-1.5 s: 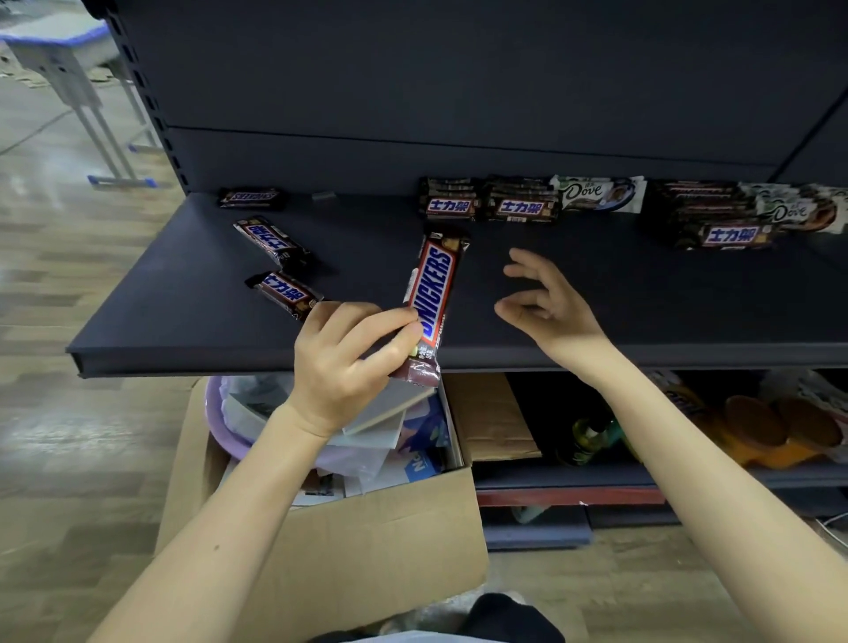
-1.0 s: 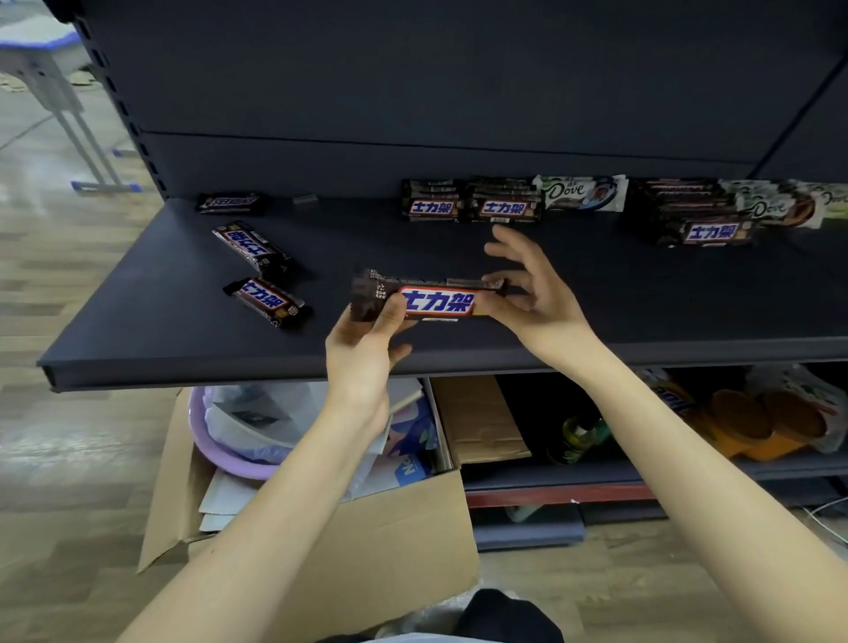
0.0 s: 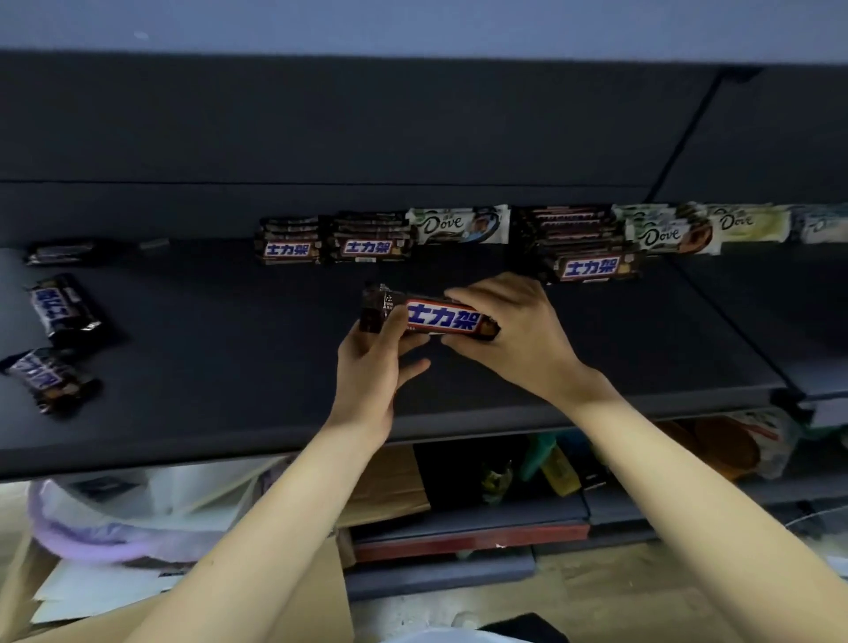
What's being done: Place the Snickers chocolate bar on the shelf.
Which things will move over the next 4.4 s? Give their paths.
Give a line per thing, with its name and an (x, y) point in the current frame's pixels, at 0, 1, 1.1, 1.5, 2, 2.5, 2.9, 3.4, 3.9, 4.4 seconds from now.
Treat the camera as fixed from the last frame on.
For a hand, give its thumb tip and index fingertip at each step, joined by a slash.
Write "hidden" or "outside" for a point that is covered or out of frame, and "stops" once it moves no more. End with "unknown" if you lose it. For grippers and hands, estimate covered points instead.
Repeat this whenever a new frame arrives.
long Snickers bar: (431, 314) (567, 287) (568, 282) (569, 279) (576, 279) (597, 276) stops
short Snickers bar: (48, 379) (48, 379) (48, 379) (48, 379) (48, 379) (48, 379) (48, 379) (48, 379) (47, 367) (152, 372)
left hand: (399, 302)/(404, 301) (496, 315)/(507, 311) (502, 321)/(512, 318) (506, 326)/(511, 325) (506, 325)/(514, 327) (496, 314)/(513, 311) (299, 355)/(313, 351) (62, 424)/(97, 412) outside/(11, 446) (99, 385)/(78, 372)
right hand: (443, 330)/(449, 290) (592, 297)/(587, 257) (591, 293)/(588, 256) (593, 285)/(592, 254) (580, 293)/(579, 252) (525, 295)/(514, 254) (334, 330)/(318, 300) (72, 384)/(83, 344) (50, 393)/(43, 335) (167, 392)/(159, 335)

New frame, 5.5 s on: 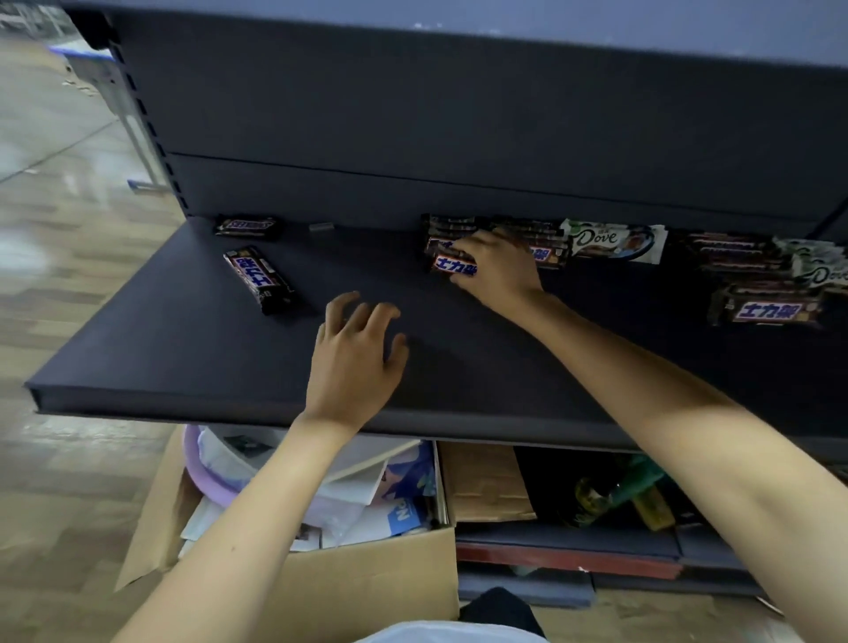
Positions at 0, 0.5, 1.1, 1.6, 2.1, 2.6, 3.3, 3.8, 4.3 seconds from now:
long Snickers bar: (260, 278) (260, 278) (260, 278) (259, 279) (336, 262) (387, 303) (375, 367) (477, 348) (538, 265)
left hand: (398, 333)/(389, 319) (390, 330)/(387, 329) (293, 320)/(297, 309) (245, 329)/(244, 290) (264, 317)/(260, 285) (335, 328)/(352, 319) (348, 287)/(413, 382) (438, 291)/(447, 301) (444, 325)/(440, 311)
right hand: (452, 268)/(455, 235) (455, 254)/(448, 224) (305, 281)/(310, 268) (270, 301)/(284, 292) (351, 304)/(347, 298) (415, 367)/(382, 343) (435, 365)/(430, 295) (507, 379)/(509, 325) (556, 290)/(564, 242)

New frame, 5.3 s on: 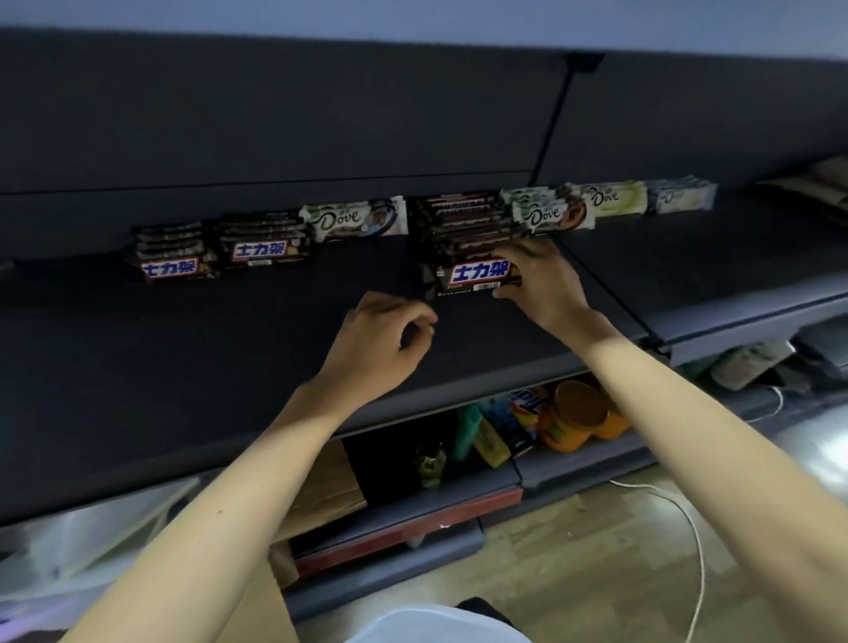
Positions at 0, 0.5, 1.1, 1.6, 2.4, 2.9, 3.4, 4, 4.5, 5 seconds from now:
long Snickers bar: (473, 274) (493, 267) (487, 266) (489, 264) hidden hidden hidden hidden hidden (497, 265)
left hand: (430, 328)/(436, 323) (446, 329)/(442, 329) (445, 332)/(442, 331) (409, 330)/(416, 323) outside outside outside outside outside outside
right hand: (496, 287)/(495, 244) (517, 272)/(519, 240) (509, 271)/(508, 239) (463, 279)/(453, 248) outside outside outside outside outside outside

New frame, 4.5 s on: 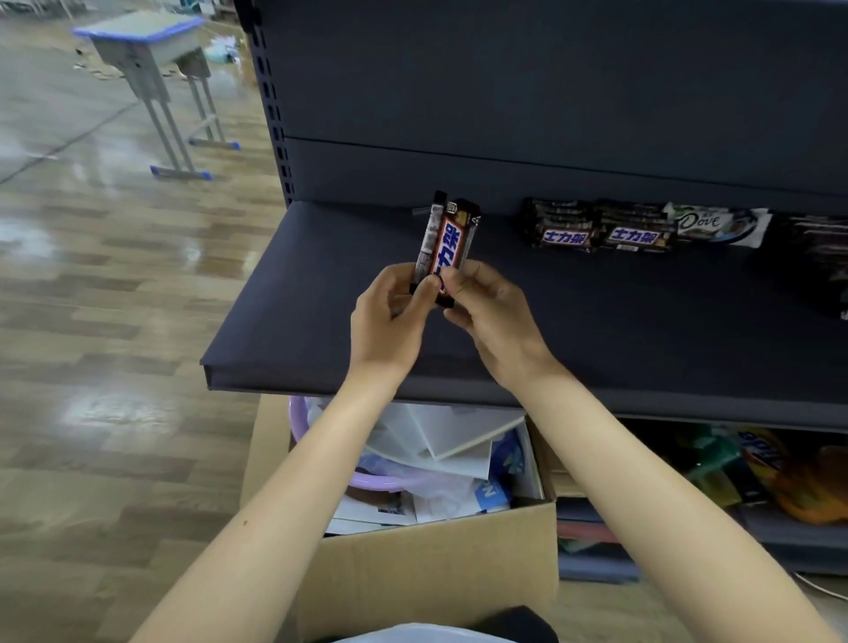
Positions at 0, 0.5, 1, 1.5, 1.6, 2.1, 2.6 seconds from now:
short Snickers bar: (447, 247) (537, 300) (695, 329) (661, 276) (640, 260) (600, 243) (589, 239)
left hand: (432, 275)/(436, 269) (497, 299)/(504, 288) (625, 303)/(633, 301) (561, 301)/(562, 285) (564, 304)/(559, 282) (564, 304)/(552, 287) (563, 302)/(553, 286)
right hand: (439, 269)/(433, 268) (527, 317)/(539, 252) (632, 344)/(638, 303) (619, 291)/(624, 246) (602, 271)/(604, 226) (574, 249)/(569, 212) (564, 246)/(561, 212)

